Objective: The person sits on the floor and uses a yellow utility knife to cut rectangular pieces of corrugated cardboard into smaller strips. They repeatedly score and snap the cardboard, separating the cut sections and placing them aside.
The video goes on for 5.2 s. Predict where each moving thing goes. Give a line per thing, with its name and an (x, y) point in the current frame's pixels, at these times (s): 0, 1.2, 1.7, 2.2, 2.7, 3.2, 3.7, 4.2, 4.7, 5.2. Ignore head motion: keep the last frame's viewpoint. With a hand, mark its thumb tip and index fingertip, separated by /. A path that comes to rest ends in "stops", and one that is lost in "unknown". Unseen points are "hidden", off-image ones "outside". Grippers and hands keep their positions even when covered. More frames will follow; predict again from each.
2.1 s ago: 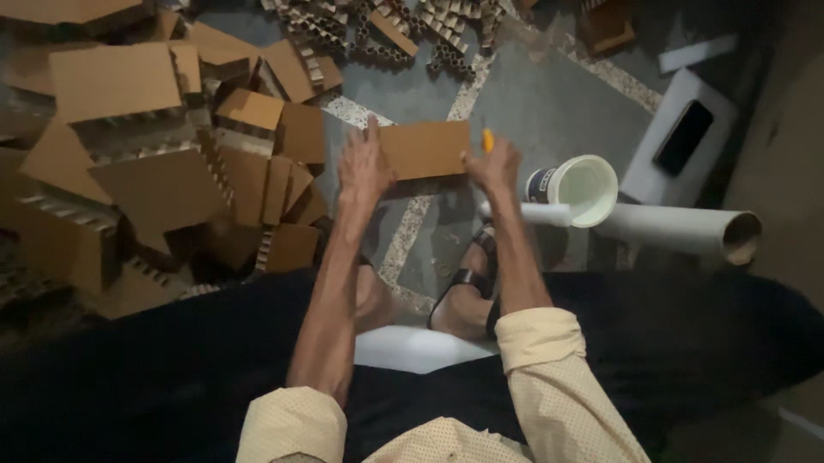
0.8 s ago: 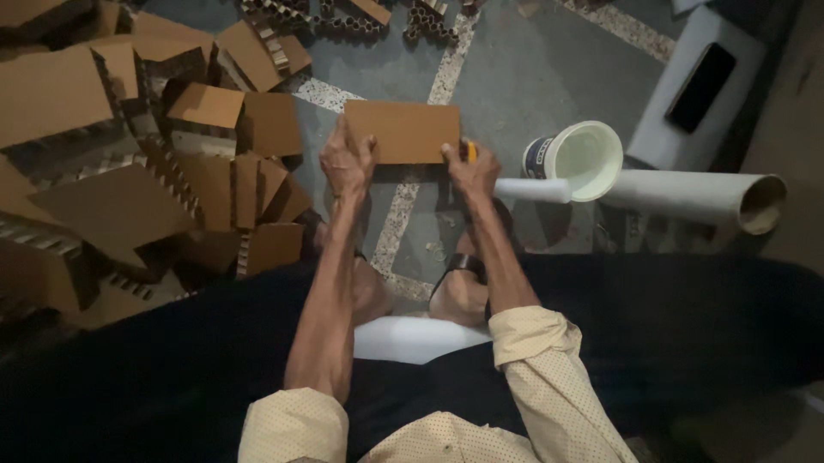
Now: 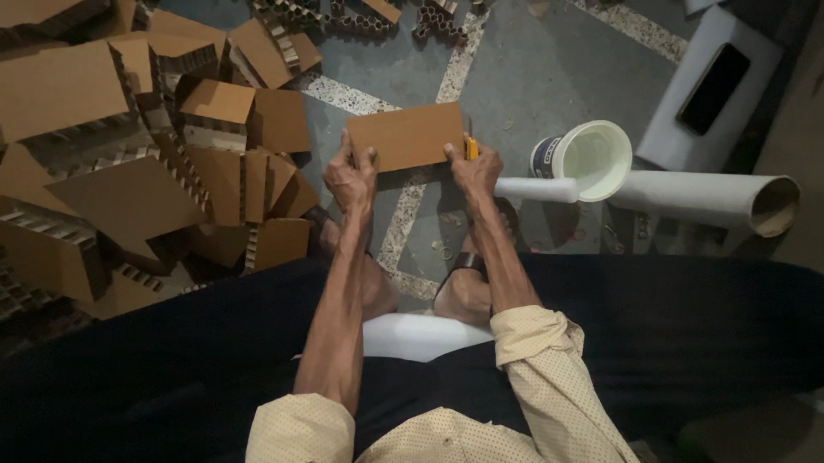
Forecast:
yellow utility knife: (472, 149) (412, 138) (419, 196) (434, 149) (428, 148) (429, 151) (426, 147) (425, 147) (429, 167) (432, 187)
left hand: (369, 149)/(343, 129) (385, 163)/(381, 107) (386, 166)/(381, 108) (400, 183)/(393, 109) (398, 177)/(407, 118) stops
right hand: (449, 146)/(465, 133) (409, 131)/(405, 135) (418, 204)/(419, 175) (429, 153)/(436, 123) (425, 148)/(428, 122) (427, 152)/(428, 124) (427, 143)/(423, 116) (427, 150)/(423, 125) (431, 177)/(425, 148) (435, 196)/(429, 167)

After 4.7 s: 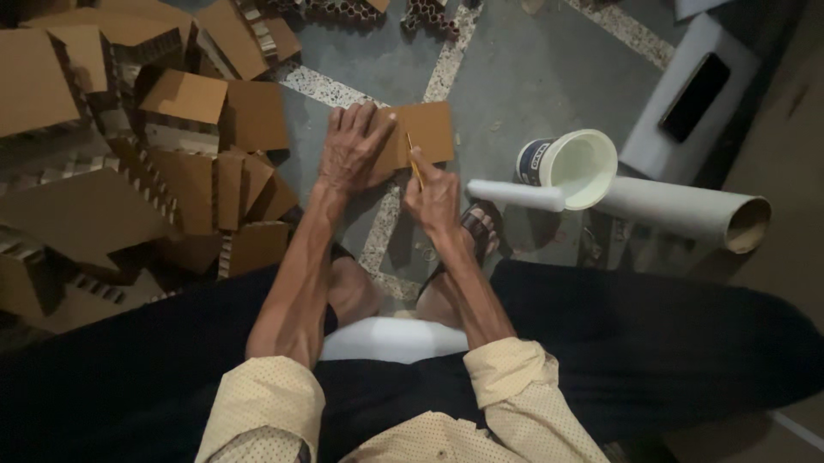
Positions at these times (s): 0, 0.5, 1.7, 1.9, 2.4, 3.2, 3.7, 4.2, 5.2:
yellow utility knife: (416, 168) (418, 188) (411, 148) (409, 147) (413, 176) (419, 243) stops
rectangular honeycomb cardboard piece: (395, 138) (394, 138) (390, 144) (391, 147) (391, 141) (408, 146) (444, 205) (466, 248) (62, 215)
left hand: (389, 172)/(390, 118) (387, 174)/(390, 117) (383, 171)/(387, 120) (383, 171)/(388, 121) (390, 178)/(386, 121) (398, 178)/(390, 112) (450, 156)/(431, 145) (459, 207)/(450, 201) (64, 208)/outside
right hand: (418, 179)/(413, 150) (421, 199)/(416, 168) (409, 151)/(411, 124) (407, 150)/(409, 122) (414, 173)/(413, 172) (447, 169)/(466, 169) (474, 162)/(455, 157) (467, 191)/(471, 171) (459, 167)/(497, 121)

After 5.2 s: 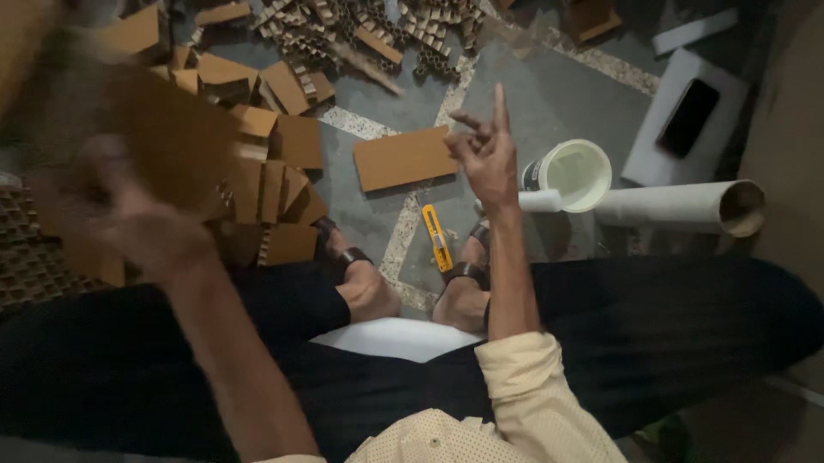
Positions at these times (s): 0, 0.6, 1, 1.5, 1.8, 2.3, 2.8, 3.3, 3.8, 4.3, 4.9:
yellow utility knife: (436, 237) (435, 229) (440, 181) (415, 135) (411, 132) (411, 145) (415, 179) (422, 153) (423, 148) (419, 147) (415, 138)
rectangular honeycomb cardboard piece: (135, 135) (156, 183) (106, 249) stops
rectangular honeycomb cardboard piece: (404, 158) (404, 158) (398, 133) (401, 124) (397, 123) (396, 121) (395, 123) stops
thin honeycomb cardboard strip: (371, 71) (359, 108) stops
left hand: (138, 148)/(63, 136) (241, 152)/(163, 166) (391, 161)/(386, 119) (395, 170)/(386, 123) (396, 171)/(386, 125) (397, 171)/(383, 119) (395, 176)/(383, 119) (387, 169)/(403, 130) (385, 174)/(406, 131) (391, 175)/(405, 132) (401, 176)/(403, 129)
right hand: (455, 142)/(487, 100) (431, 230)/(444, 219) (432, 195)/(443, 190) (421, 149)/(421, 118) (420, 146)/(416, 118) (416, 148)/(405, 148) (419, 200)/(423, 168) (424, 159)/(426, 131) (426, 156)/(426, 132) (423, 153)/(421, 128) (423, 147)/(416, 127)

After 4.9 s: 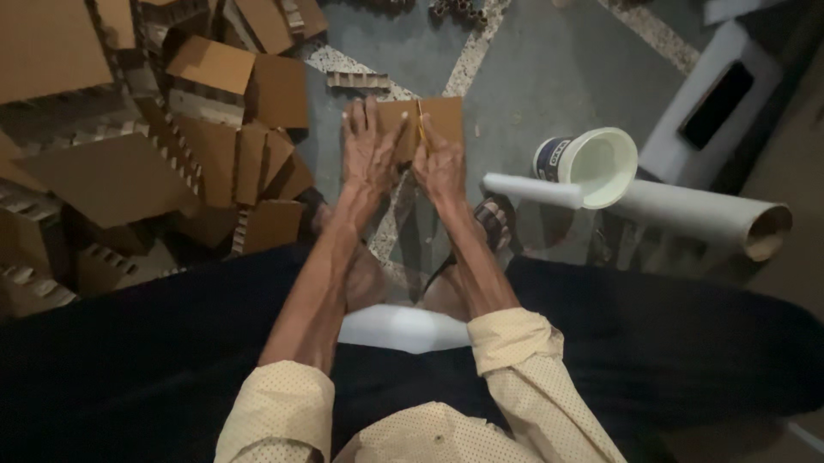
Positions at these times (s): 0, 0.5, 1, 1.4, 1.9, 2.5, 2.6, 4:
yellow utility knife: (422, 136) (420, 163) (422, 184) (425, 192) (424, 145) (420, 137) (420, 136) (416, 196)
right hand: (426, 144)/(421, 120) (427, 173)/(419, 149) (426, 183)/(414, 176) (423, 202)/(421, 179) (424, 149)/(427, 119) (423, 143)/(423, 121) (421, 142)/(422, 116) (416, 204)/(422, 191)

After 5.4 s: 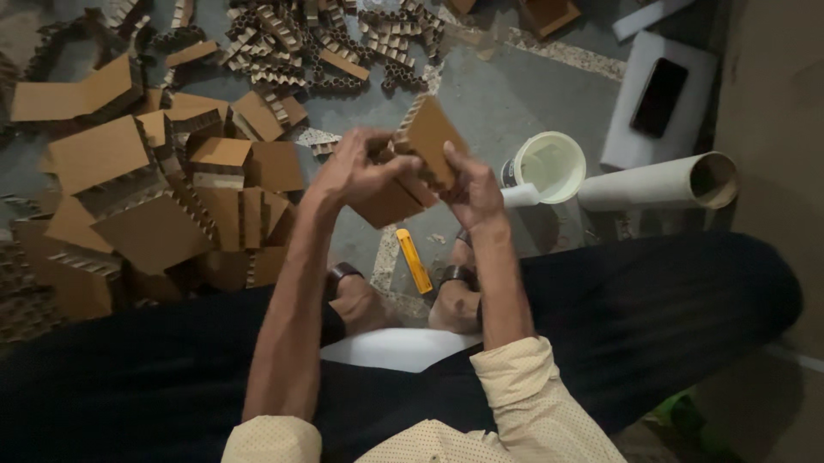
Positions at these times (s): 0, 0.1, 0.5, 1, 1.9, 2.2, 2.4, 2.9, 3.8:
rectangular honeycomb cardboard piece: (409, 170) (411, 182) (392, 182) (384, 182) (358, 188) (353, 194) (355, 195) (62, 140) (292, 198)
thin honeycomb cardboard strip: hidden hidden hidden (420, 153) (326, 56) (223, 9) (223, 9) (223, 9) hidden
left hand: (416, 165)/(412, 155) (415, 168)/(413, 157) (412, 151)/(391, 147) (413, 186)/(415, 166) (343, 199)/(318, 122) (339, 199)/(313, 135) (337, 180)/(322, 148) outside (257, 197)/(252, 109)
right hand: (452, 149)/(432, 143) (450, 148)/(427, 145) (430, 151)/(440, 129) (430, 138)/(422, 140) (391, 100)/(406, 39) (379, 153)/(367, 125) (373, 168)/(370, 134) (399, 121)/(396, 95) (371, 145)/(359, 92)

